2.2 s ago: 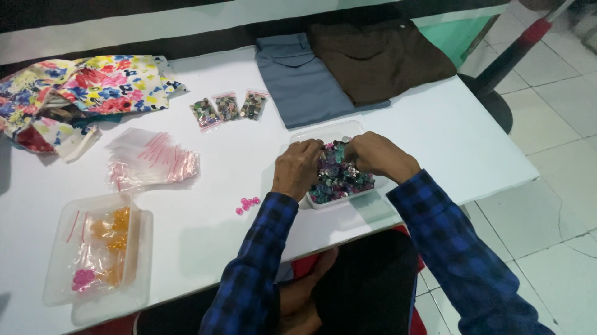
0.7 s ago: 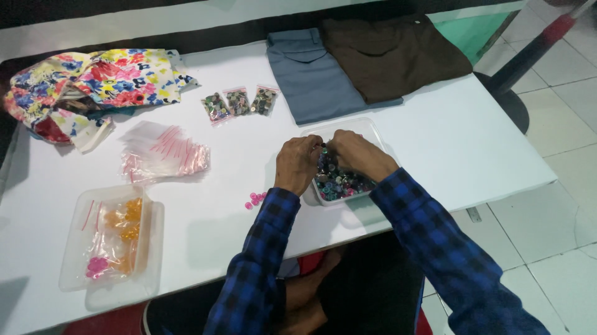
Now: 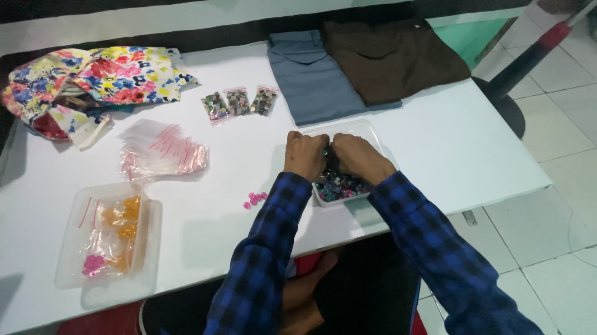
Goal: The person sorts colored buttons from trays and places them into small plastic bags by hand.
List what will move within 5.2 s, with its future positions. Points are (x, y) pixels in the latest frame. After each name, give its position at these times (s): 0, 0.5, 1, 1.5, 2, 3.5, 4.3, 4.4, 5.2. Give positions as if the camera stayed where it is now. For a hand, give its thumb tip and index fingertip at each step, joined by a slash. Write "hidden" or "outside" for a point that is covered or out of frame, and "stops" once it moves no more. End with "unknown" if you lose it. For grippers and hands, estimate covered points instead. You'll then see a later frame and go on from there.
small clear zip bag: hidden hidden hidden hidden hidden hidden hidden (175, 143) (160, 152)
pink button: hidden hidden (302, 156) (246, 209) (243, 207) hidden hidden hidden hidden
left hand: (318, 155)/(325, 146) (328, 154)/(333, 137) (303, 159)/(300, 149) (255, 212)/(248, 196) (256, 219)/(241, 196) (222, 207)/(218, 195) (175, 162)/(163, 154) (174, 163)/(162, 155) (169, 156)/(153, 143)
right hand: (344, 159)/(339, 153) (347, 151)/(337, 143) (313, 159)/(308, 154) (262, 213)/(257, 207) (267, 217)/(266, 194) (250, 204)/(248, 189) (182, 140)/(168, 133) (183, 138)/(174, 134) (170, 142)/(160, 141)

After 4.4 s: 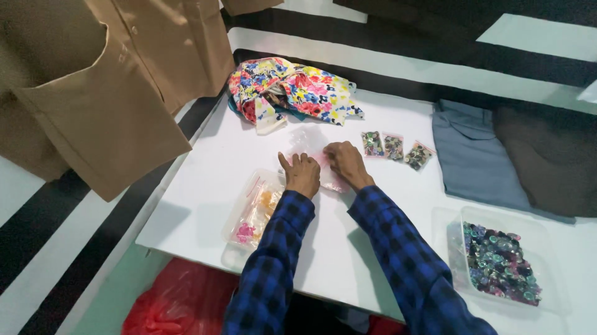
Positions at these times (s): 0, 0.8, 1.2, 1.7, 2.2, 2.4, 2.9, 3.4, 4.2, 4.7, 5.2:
small clear zip bag: (322, 158) (336, 168) (373, 209) (390, 227) (385, 231) (389, 231) (392, 237) (396, 248) (402, 256) (406, 261) (399, 257)
left hand: (314, 174)/(307, 164) (338, 174)/(332, 158) (365, 204)/(361, 198) (390, 228)/(391, 222) (381, 226)/(379, 224) (382, 225)/(380, 227) (376, 233)/(386, 228) (389, 251)/(393, 252) (400, 258)/(401, 257) (398, 263)/(402, 266) (390, 260)/(390, 257)
right hand: (329, 157)/(323, 151) (351, 165)/(343, 160) (383, 208)/(381, 203) (392, 221)/(384, 217) (398, 227)/(389, 222) (403, 233)/(406, 226) (409, 244)/(401, 244) (415, 251)/(402, 252) (421, 262)/(412, 261) (422, 263)/(418, 268) (418, 263)/(410, 263)

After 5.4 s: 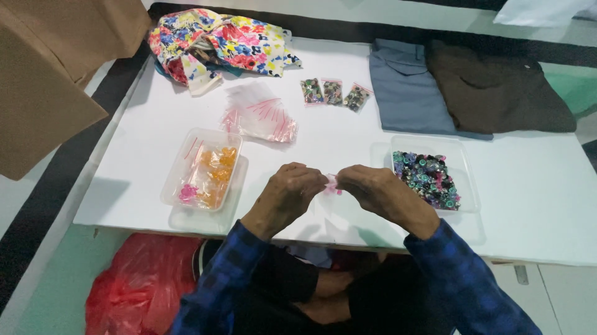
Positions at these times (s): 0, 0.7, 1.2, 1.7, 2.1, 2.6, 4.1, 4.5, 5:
small clear zip bag: (331, 184) (304, 182) (310, 179) (312, 178) (305, 178) (305, 179) (299, 174) (304, 174) (306, 178)
small bunch of pink buttons: (332, 186) (332, 186) (332, 186) (332, 186) (332, 186) (332, 186) (298, 184) (302, 184) (304, 185)
left hand: (324, 186)/(324, 184) (296, 177)/(294, 173) (301, 176)/(305, 169) (307, 175)/(312, 167) (298, 173)/(301, 165) (297, 174)/(300, 167) (293, 169)/(296, 160) (296, 170)/(299, 161) (299, 172)/(302, 162)
right hand: (345, 186)/(336, 184) (338, 188)/(336, 178) (338, 178)/(335, 169) (321, 172)/(318, 160) (337, 165)/(333, 158) (338, 188)/(332, 182) (335, 199)/(320, 187) (330, 188)/(331, 182) (314, 167)/(311, 156)

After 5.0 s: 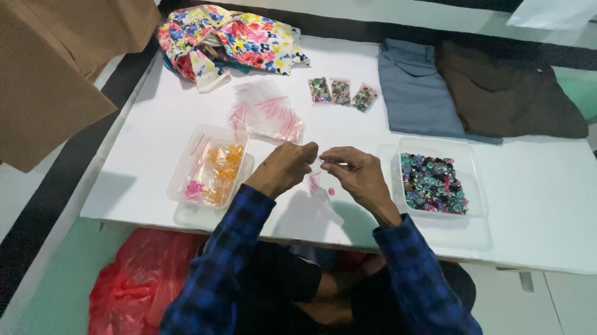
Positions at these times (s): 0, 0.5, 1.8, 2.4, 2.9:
pink button: (331, 192) (331, 192) (332, 189) (326, 167) hidden
right hand: (324, 166)/(321, 155) (319, 165)/(316, 157) (332, 188)/(332, 184) (329, 169)/(331, 165) (322, 168)/(319, 149)

